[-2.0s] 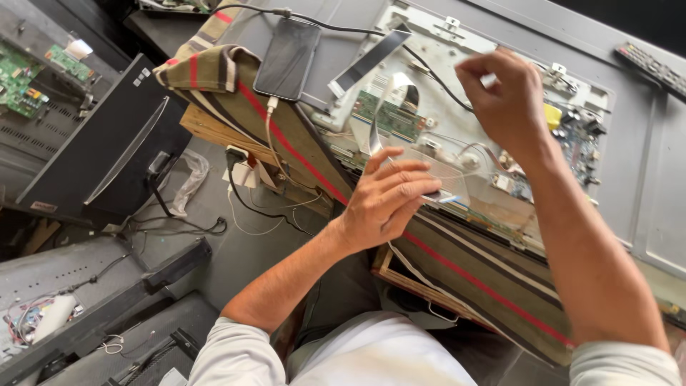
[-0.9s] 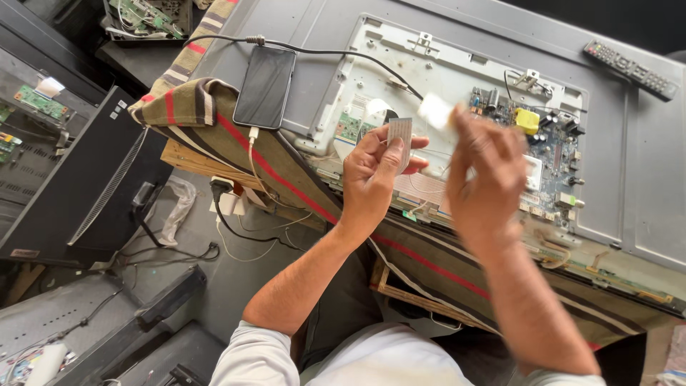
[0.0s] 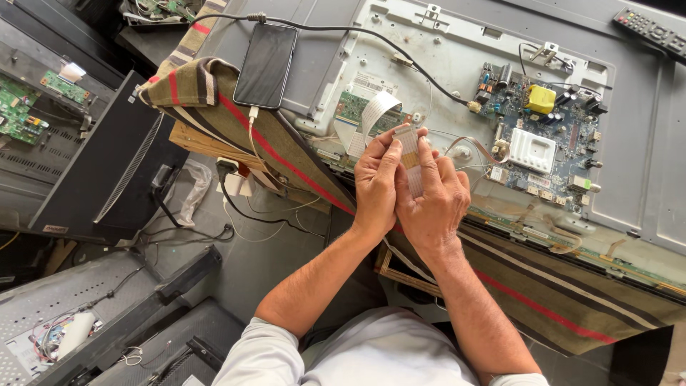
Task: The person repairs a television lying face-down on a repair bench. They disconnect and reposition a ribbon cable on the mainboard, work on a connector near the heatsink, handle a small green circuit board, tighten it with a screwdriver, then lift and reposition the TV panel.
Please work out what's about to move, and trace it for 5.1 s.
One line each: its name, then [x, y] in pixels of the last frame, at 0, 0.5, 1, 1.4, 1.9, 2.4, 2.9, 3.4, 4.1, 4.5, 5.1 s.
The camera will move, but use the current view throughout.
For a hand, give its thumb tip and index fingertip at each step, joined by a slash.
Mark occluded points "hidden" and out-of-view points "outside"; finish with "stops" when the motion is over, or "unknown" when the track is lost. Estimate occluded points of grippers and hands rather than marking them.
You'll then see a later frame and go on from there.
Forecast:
short ribbon cable with tan tape patches: [414, 177] [414, 180] [405, 188] [410, 192] [408, 195] [407, 196] [406, 194] [398, 171] stops
left hand: [393, 145]/[408, 130] [398, 146]/[412, 137] [395, 146]/[410, 140] [403, 151]/[415, 143] [408, 155]/[418, 148] [408, 154]/[418, 149] [407, 148]/[418, 143] [401, 111]/[413, 111] [401, 110]/[411, 108] [402, 115]/[412, 111] [403, 118]/[413, 111]
right hand: [398, 167]/[422, 137] [400, 171]/[420, 139] [406, 180]/[416, 155] [423, 160]/[425, 159] [428, 155]/[431, 144] [428, 154]/[429, 146] [426, 153]/[428, 145] [421, 119]/[423, 112] [421, 116]/[422, 112] [422, 119]/[423, 115] [424, 119]/[423, 117]

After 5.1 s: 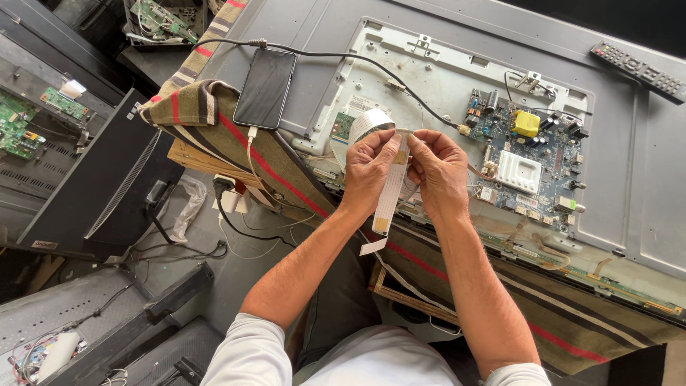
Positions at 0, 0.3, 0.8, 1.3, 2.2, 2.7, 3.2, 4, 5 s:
right hand: [415, 139]/[414, 138] [414, 138]/[413, 138] [414, 138]/[412, 140] [415, 140]/[413, 137] [413, 140]/[411, 137] [413, 140]/[411, 137] [411, 140]/[410, 137] [412, 140]/[411, 139] [396, 238]/[400, 234]

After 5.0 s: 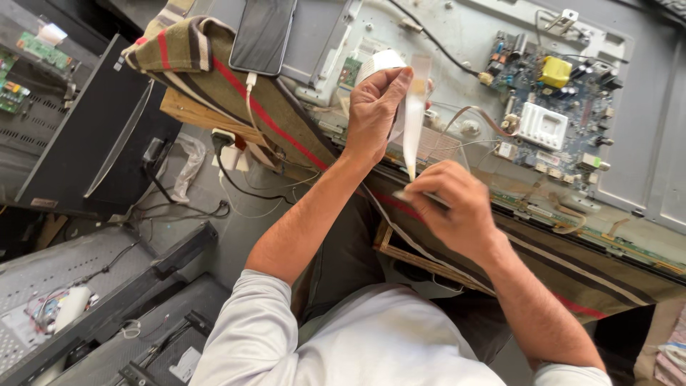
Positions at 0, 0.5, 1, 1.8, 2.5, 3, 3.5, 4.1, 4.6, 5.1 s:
short ribbon cable with tan tape patches: [413, 134] [457, 172] [417, 109] [416, 106] stops
left hand: [405, 71]/[418, 71] [406, 75]/[419, 72] [402, 75]/[416, 74] [404, 82]/[417, 83] [404, 89]/[413, 82] [403, 86]/[415, 82] [403, 86]/[414, 86] [406, 84]/[417, 81] [405, 86]/[417, 84] [401, 87]/[414, 82]
right hand: [411, 194]/[416, 189] [472, 176]/[477, 166] [430, 95]/[430, 94] [424, 93]/[425, 90] stops

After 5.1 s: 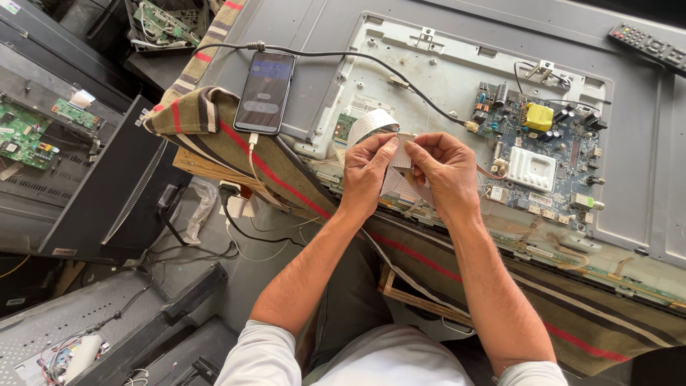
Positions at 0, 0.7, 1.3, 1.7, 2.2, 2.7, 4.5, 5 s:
long white ribbon cable with black backing: [372, 121] [372, 122] [372, 123] [372, 121] [371, 121] [374, 120] [387, 95] [385, 101]
short ribbon cable with tan tape patches: [402, 160] [400, 160] [400, 161] [399, 159] [399, 159] [400, 158] [461, 44] [461, 44]

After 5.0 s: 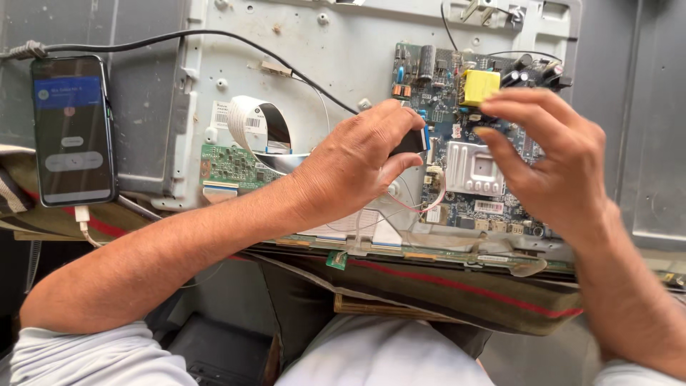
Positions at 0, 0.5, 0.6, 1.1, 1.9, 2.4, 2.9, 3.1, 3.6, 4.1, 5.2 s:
long white ribbon cable with black backing: [247, 137] [251, 135] [250, 133] [250, 131] [250, 123] [249, 123] [256, 114] [264, 101] [278, 92] [288, 82] [292, 73]
left hand: [417, 166]/[415, 129] [415, 168]/[424, 129] [413, 168]/[424, 130] [414, 171]/[422, 139] [411, 173]/[423, 140] [408, 170]/[424, 136] [397, 162]/[418, 138] [398, 158]/[416, 139] [392, 161]/[399, 147] [404, 161]/[406, 149] [402, 158]/[407, 147]
right hand: [481, 127]/[488, 104] [524, 144]/[528, 130] [525, 143]/[527, 130] [522, 142]/[527, 128] [520, 142]/[526, 128] [520, 142]/[522, 132] [522, 142]/[525, 132] [521, 142]/[524, 134] [519, 144]/[525, 132] [519, 143]/[523, 130] [514, 146]/[520, 131]

